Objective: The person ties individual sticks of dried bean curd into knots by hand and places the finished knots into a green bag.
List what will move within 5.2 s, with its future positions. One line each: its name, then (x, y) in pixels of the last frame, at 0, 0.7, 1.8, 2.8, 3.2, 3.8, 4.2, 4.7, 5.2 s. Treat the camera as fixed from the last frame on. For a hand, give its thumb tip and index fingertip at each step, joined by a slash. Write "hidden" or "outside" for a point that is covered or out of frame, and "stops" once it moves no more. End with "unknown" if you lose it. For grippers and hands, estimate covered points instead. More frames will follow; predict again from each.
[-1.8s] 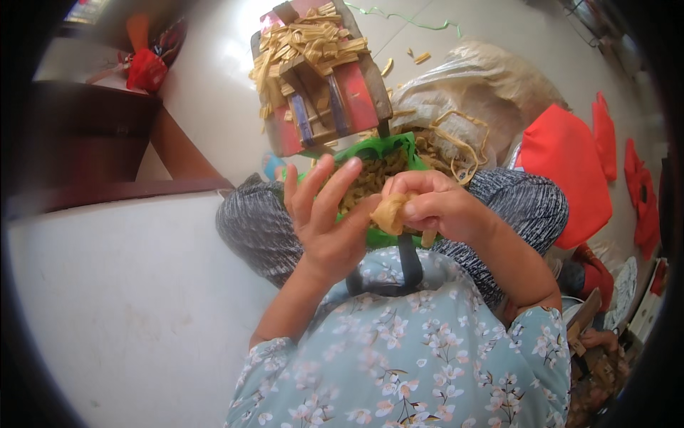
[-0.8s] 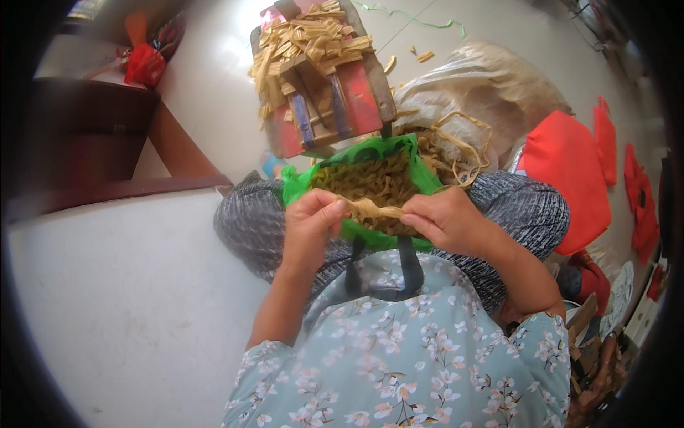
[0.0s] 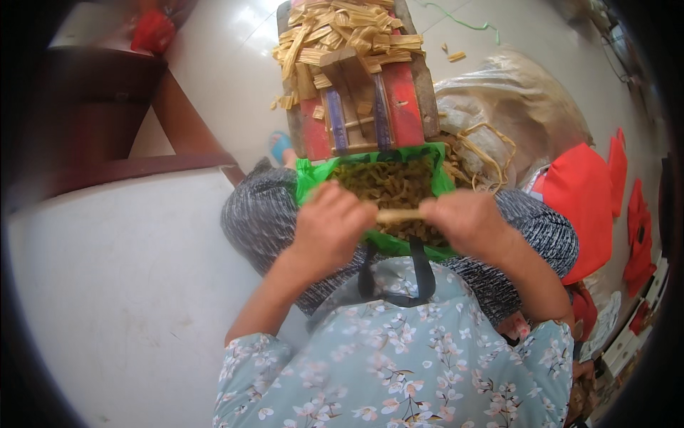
long tan dried bean curd strip: (399, 215) (398, 159) (426, 225) (406, 229) (401, 223) (402, 237) (354, 90) (382, 190) (424, 233)
left hand: (364, 220)/(368, 212) (335, 167)/(341, 155) (415, 255)/(422, 254) (382, 224)/(381, 228) (364, 209)/(364, 202) (373, 234)/(376, 229) (321, 107)/(318, 101) (349, 179)/(358, 178) (374, 311)/(378, 299)
right hand: (435, 219)/(431, 214) (431, 152)/(419, 143) (437, 241)/(436, 252) (433, 231)/(422, 205) (434, 246)/(436, 241) (428, 240)/(432, 236) (405, 90)/(402, 88) (420, 180)/(414, 170) (470, 176)/(463, 156)

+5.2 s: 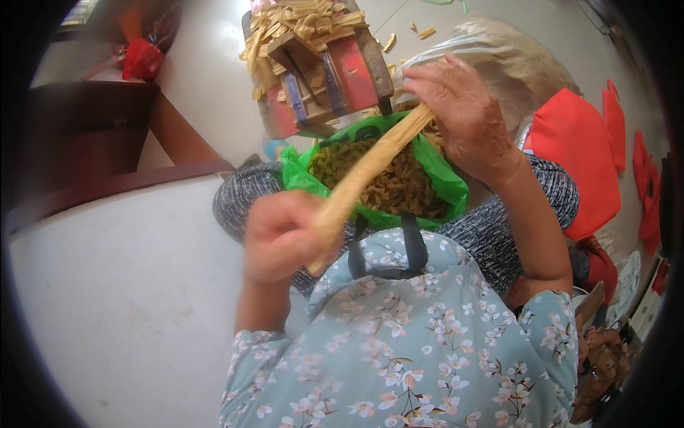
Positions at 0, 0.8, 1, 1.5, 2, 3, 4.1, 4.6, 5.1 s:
long tan dried bean curd strip: (370, 169) (393, 194) (397, 204) (391, 193) (376, 191) (362, 167) (369, 152) (382, 180) (389, 202)
left hand: (316, 241)/(328, 237) (391, 227)/(396, 224) (383, 210)/(382, 207) (370, 213)/(372, 213) (341, 188)/(341, 192) (333, 177)/(333, 171) (337, 182)/(352, 193) (380, 210)/(381, 198) (375, 189)/(379, 179)
right hand: (422, 118)/(407, 99) (407, 211)/(400, 213) (421, 205)/(415, 202) (403, 195)/(389, 177) (411, 195)/(396, 164) (400, 170)/(399, 164) (411, 119)/(388, 101) (396, 200)/(397, 210) (413, 189)/(405, 189)

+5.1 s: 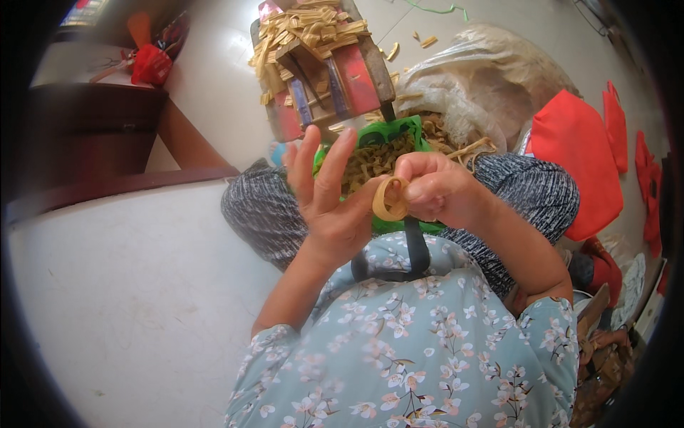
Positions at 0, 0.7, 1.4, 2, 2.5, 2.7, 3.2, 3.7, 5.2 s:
long tan dried bean curd strip: (390, 199) (392, 178) (386, 206) (325, 91) (379, 85) (349, 149) (336, 134) (381, 159) (376, 186)
left hand: (377, 187)/(380, 177) (378, 191)/(373, 186) (372, 215)/(378, 196) (300, 112)/(297, 107) (292, 139)/(290, 130) (318, 150)/(328, 145) (312, 193)/(324, 182) (387, 196)/(382, 191) (341, 184)/(338, 168)
right hand: (412, 186)/(405, 186) (394, 179)/(382, 161) (394, 212)/(402, 208) (371, 80)/(362, 76) (410, 93)/(398, 86) (389, 135)/(375, 126) (404, 159)/(389, 152) (395, 170)/(395, 181) (416, 194)/(423, 191)

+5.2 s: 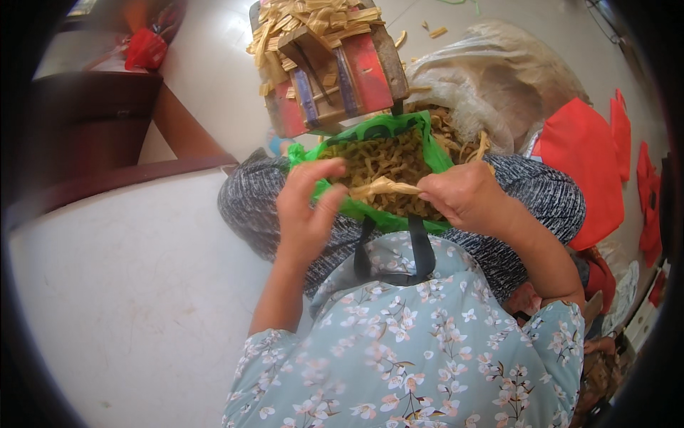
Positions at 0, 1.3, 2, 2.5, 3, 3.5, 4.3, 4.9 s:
long tan dried bean curd strip: (385, 188) (380, 103) (343, 170) (401, 198) (406, 200) (396, 195) (377, 191) (374, 191)
left hand: (349, 187)/(346, 169) (306, 131)/(303, 116) (348, 223)/(343, 225) (397, 227)/(402, 219) (381, 216)/(387, 208) (392, 208)/(387, 203) (353, 192)/(351, 174) (363, 199)/(363, 184)
right hand: (427, 200)/(434, 197) (413, 96)/(400, 87) (411, 183)/(399, 183) (407, 207)/(409, 218) (405, 200)/(403, 191) (393, 194)/(381, 170) (417, 200)/(414, 190) (396, 223)/(386, 202)

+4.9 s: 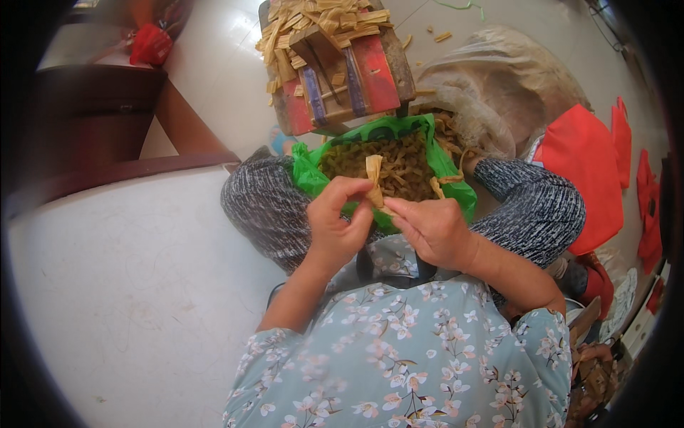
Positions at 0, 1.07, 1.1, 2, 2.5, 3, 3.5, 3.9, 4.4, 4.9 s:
long tan dried bean curd strip: (376, 190) (359, 117) (352, 101) (408, 185) (364, 169) (415, 220) (402, 218) (410, 193) (400, 204) (387, 184)
left hand: (366, 198)/(366, 182) (324, 134)/(326, 122) (318, 121)/(319, 111) (393, 187)/(396, 204) (347, 225)/(352, 228) (412, 242)/(418, 234) (390, 208)/(389, 204) (386, 204)/(385, 198) (383, 205)/(380, 208) (353, 183)/(352, 169)
right hand: (397, 222)/(388, 201) (406, 113)/(404, 113) (400, 98)/(397, 98) (436, 169)/(429, 163) (411, 204)/(402, 192) (429, 232)/(418, 234) (430, 217)/(427, 212) (418, 190)/(405, 174) (420, 200)/(406, 175) (433, 212)/(437, 210)

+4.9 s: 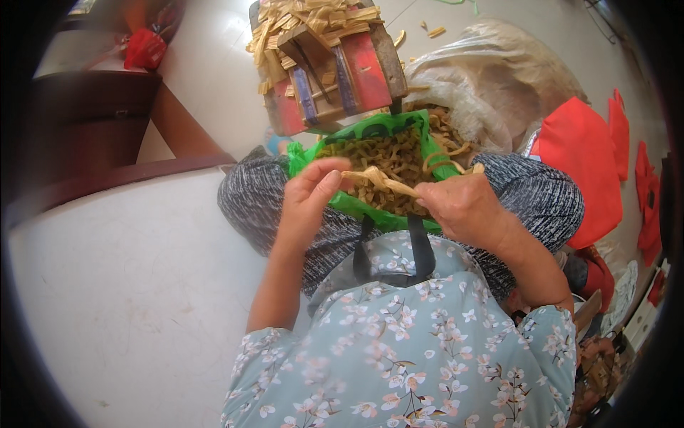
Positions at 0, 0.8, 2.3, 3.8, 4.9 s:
long tan dried bean curd strip: (381, 180) (353, 111) (384, 174) (387, 184) (424, 257)
left hand: (346, 179)/(345, 165) (317, 127)/(320, 117) (389, 215)/(384, 201) (366, 180)/(366, 185) (395, 256)/(401, 248)
right hand: (428, 207)/(432, 204) (402, 109)/(395, 107) (404, 197)/(399, 208) (405, 184)/(387, 156) (452, 259)/(451, 256)

